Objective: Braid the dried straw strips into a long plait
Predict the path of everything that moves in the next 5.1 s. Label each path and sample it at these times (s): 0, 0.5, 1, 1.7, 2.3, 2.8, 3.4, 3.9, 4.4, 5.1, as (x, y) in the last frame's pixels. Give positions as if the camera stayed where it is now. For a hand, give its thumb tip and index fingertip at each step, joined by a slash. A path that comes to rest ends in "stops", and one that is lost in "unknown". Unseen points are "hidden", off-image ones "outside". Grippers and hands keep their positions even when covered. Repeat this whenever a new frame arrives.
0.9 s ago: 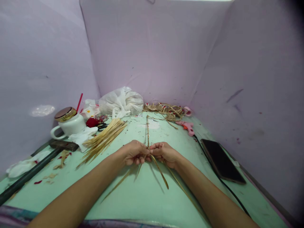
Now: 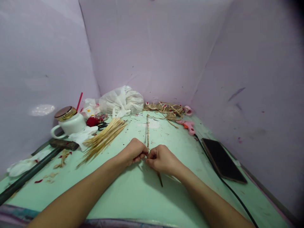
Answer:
left hand: (148, 154)/(146, 156) (148, 153)/(145, 155) (143, 158)/(142, 162) (146, 146)/(145, 149) (147, 157)/(146, 159) (147, 154)/(145, 156) (143, 158)/(142, 162) (148, 155)/(145, 160) (145, 159)/(145, 160) (148, 158)/(146, 160)
right hand: (150, 162)/(149, 166) (149, 149)/(151, 150) (149, 154)/(151, 154) (149, 154)/(151, 152) (153, 157)/(152, 159) (150, 149)/(153, 155) (147, 155)/(149, 157) (147, 155)/(148, 155) (149, 158)/(148, 159) (146, 166)/(149, 169)

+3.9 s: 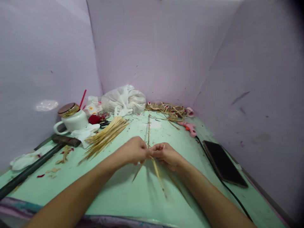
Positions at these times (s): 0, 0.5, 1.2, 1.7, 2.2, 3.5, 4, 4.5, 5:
single dried straw strip: hidden hidden hidden hidden hidden hidden (115, 127) (123, 131) (137, 149)
left hand: (149, 155)/(147, 160) (146, 159)/(146, 160) (150, 158)/(147, 159) (150, 156)/(148, 157) (141, 151)/(139, 153) (144, 158)/(143, 159) (115, 130)/(117, 129) (121, 134)/(121, 135) (138, 148)/(136, 148)
right hand: (149, 155)/(150, 155) (150, 158)/(149, 159) (148, 165)/(150, 169) (149, 155)/(150, 156) (149, 155)/(150, 157) stops

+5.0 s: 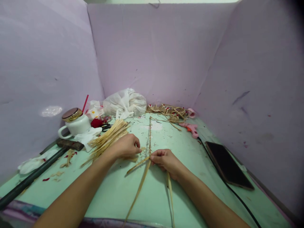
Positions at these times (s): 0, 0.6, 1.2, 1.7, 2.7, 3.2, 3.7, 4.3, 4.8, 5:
single dried straw strip: (139, 151) (131, 170) (141, 179) hidden hidden hidden hidden hidden hidden hidden
left hand: (140, 151)/(138, 151) (143, 161)/(142, 163) (149, 160)/(148, 163) (153, 160)/(150, 158) (151, 161)/(148, 162) (151, 160)/(149, 161) (150, 162)/(149, 162) (152, 158)/(150, 158) (150, 159)/(150, 162) (147, 159)/(147, 163)
right hand: (150, 158)/(151, 160) (150, 158)/(151, 160) (150, 158)/(150, 160) (151, 157)/(153, 158) (150, 158)/(153, 159) (152, 159)/(153, 161) (155, 161)/(156, 166) (154, 157)/(156, 164) (152, 157)/(155, 160) (152, 156)/(152, 159)

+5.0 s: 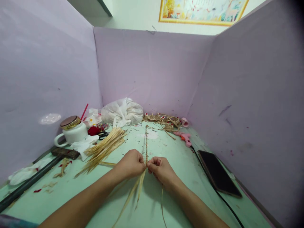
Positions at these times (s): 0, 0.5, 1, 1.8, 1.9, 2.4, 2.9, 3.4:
left hand: (142, 167)/(142, 171) (147, 179)/(146, 180) (151, 162)/(148, 164) (148, 171)/(145, 173) (148, 170)/(146, 173) (149, 170)/(147, 172) (148, 179)/(144, 186) (151, 170)/(149, 173)
right hand: (147, 165)/(148, 167) (146, 165)/(148, 166) (147, 162)/(148, 162) (152, 176)/(150, 182) (152, 178)/(150, 184) (148, 168)/(151, 171) stops

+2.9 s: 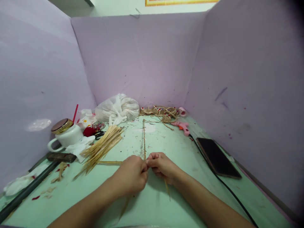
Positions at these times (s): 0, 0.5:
left hand: (145, 174)/(142, 181) (148, 164)/(146, 168)

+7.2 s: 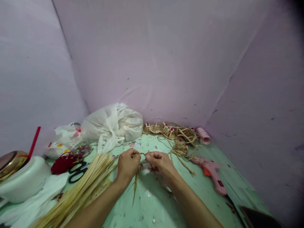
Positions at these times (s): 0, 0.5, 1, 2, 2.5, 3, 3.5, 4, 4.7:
braided straw plait: (143, 155) (149, 159) (148, 156) (148, 159) (148, 158) (147, 157) (148, 156) (148, 155) (148, 153)
left hand: (137, 156)/(140, 156) (144, 164)/(146, 166) (144, 153)/(147, 154) (145, 154)/(146, 156) (145, 155)/(146, 158) (144, 156)/(145, 158) (148, 153)/(145, 155) (150, 152)/(146, 154) (147, 154)/(144, 156)
right hand: (145, 157)/(150, 162) (153, 156)/(151, 155) (152, 144)/(149, 142) (151, 149)/(146, 146) (152, 154)/(149, 148) (154, 164)/(153, 167) (162, 144)/(159, 141) (149, 151)/(146, 153) (149, 157)/(147, 153)

